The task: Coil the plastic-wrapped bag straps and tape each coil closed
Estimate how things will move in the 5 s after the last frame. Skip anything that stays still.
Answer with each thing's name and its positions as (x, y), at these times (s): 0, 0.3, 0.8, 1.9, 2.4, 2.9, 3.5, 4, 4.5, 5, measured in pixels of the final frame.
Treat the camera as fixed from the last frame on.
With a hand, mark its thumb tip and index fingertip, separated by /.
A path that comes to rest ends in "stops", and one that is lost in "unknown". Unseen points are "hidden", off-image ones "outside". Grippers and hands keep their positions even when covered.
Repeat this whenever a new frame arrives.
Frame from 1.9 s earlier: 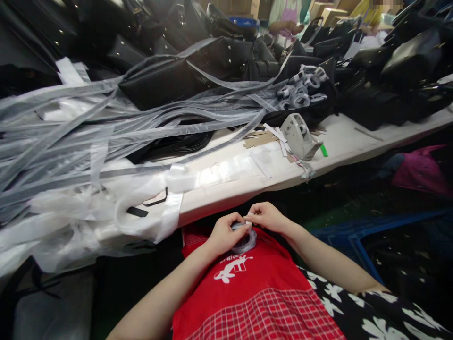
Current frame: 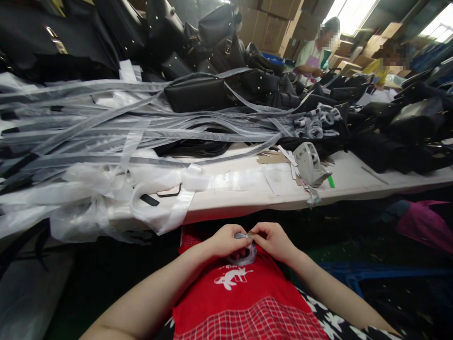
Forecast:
plastic-wrapped bag strap: (243, 253) (243, 238) (252, 229) (257, 224) (264, 230) (254, 215) (249, 218) (250, 213) (286, 179) hidden
brown and white paper strip: (249, 236) (252, 226) (257, 218) (255, 215) (263, 222) (257, 212) (250, 211) (253, 212) hidden hidden
left hand: (254, 241)/(248, 242) (252, 224)/(251, 224) (260, 218)/(255, 216) (259, 214)/(255, 213) (267, 219)/(262, 219) (261, 216)/(254, 210) (253, 212)/(247, 208) (254, 214)/(255, 213) unknown
right hand: (252, 236)/(249, 239) (259, 238)/(249, 223) (258, 233)/(267, 206) (327, 164)/(326, 170) (329, 178)/(328, 182) (283, 203)/(278, 207) (254, 215)/(253, 223) (249, 215)/(250, 222) (282, 174)/(282, 178) (272, 178)/(274, 187)

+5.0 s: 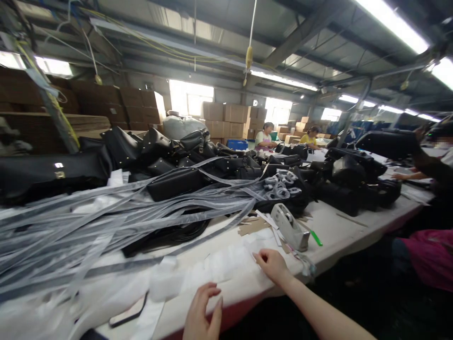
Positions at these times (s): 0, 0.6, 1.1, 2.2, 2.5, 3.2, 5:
plastic-wrapped bag strap: (156, 260) (175, 256) (180, 245) (214, 259) outside outside (254, 308)
left hand: (219, 296)/(220, 291) (196, 242)/(195, 235) (197, 232)/(197, 232) (198, 238)/(195, 240) outside outside (232, 255)/(234, 249)
right hand: (255, 253)/(261, 265) (255, 268)/(259, 277) (254, 269)/(259, 277) unknown

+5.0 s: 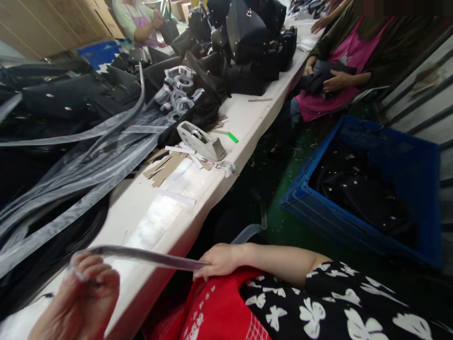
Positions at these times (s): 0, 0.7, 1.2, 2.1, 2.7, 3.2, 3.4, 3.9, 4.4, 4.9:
plastic-wrapped bag strap: (166, 261) (213, 221) (178, 289) (161, 301) outside outside outside outside outside (117, 326)
left hand: (94, 253)/(105, 236) (206, 219)/(220, 238) (170, 299)/(173, 273) (147, 329)/outside outside outside outside outside outside outside/(41, 315)
right hand: (195, 281)/(195, 285) (225, 208)/(221, 198) (190, 308)/(215, 301) (146, 287)/(175, 279) outside outside outside unknown

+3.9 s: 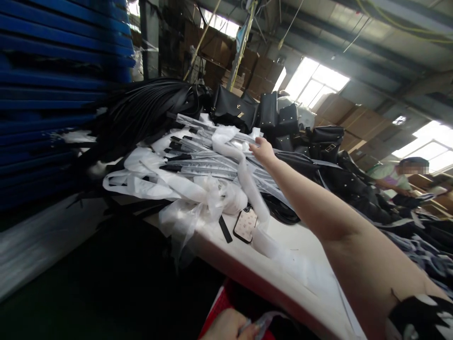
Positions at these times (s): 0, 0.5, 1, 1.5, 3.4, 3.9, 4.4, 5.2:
plastic-wrapped bag strap: (265, 322) (268, 298) outside outside (332, 332) outside outside outside
long white foam strip: (251, 195) (240, 187) stops
brown and white paper strip: hidden (344, 300) (344, 300) (344, 300) (344, 300) (344, 300) (344, 300) (344, 288)
left hand: (264, 328)/outside (263, 275)/(268, 315) (332, 264)/(337, 271) outside (324, 292)/(336, 325) outside/(336, 335) outside outside

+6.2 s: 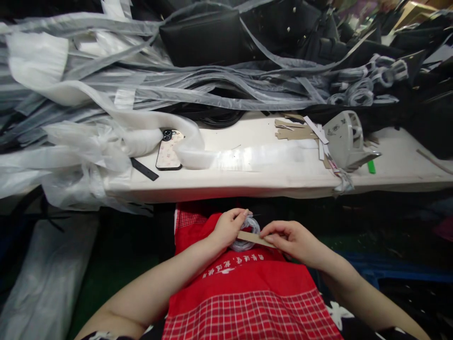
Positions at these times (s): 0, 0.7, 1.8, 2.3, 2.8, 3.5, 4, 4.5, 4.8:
plastic-wrapped bag strap: (245, 233) (245, 237) (247, 241) (252, 247) (255, 248) (258, 247) (259, 251) stops
brown and white paper strip: (255, 239) (258, 234) (255, 240) (257, 234) (261, 230) (260, 230) (263, 235) (262, 241) (264, 244)
left hand: (249, 210)/(252, 215) (249, 211)/(252, 219) (254, 218)/(256, 222) (256, 227)/(261, 231) (262, 237)/(262, 238) (261, 235)/(260, 238) (263, 242)/(257, 242) (263, 239)/(258, 238) (265, 253)/(262, 244)
right hand: (267, 237)/(261, 238) (267, 245)/(261, 238) (259, 240)/(253, 241) (262, 229)/(261, 232) (261, 217)/(258, 231) (262, 230)/(257, 234) (263, 228)/(264, 240) (264, 237)/(261, 244) (265, 240)/(263, 245)

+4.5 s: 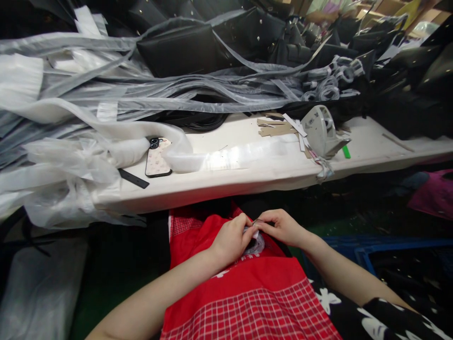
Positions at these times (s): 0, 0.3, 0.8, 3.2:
plastic-wrapped bag strap: (253, 242) (255, 242) (248, 231) (259, 210)
brown and white paper strip: (256, 230) (257, 232) hidden (258, 202)
left hand: (256, 228)/(252, 229) (259, 240)/(256, 233) (251, 227)/(250, 223) (260, 199)/(254, 197)
right hand: (256, 226)/(255, 233) (257, 228)/(257, 234) (256, 228)/(246, 222) (337, 153)/(338, 157)

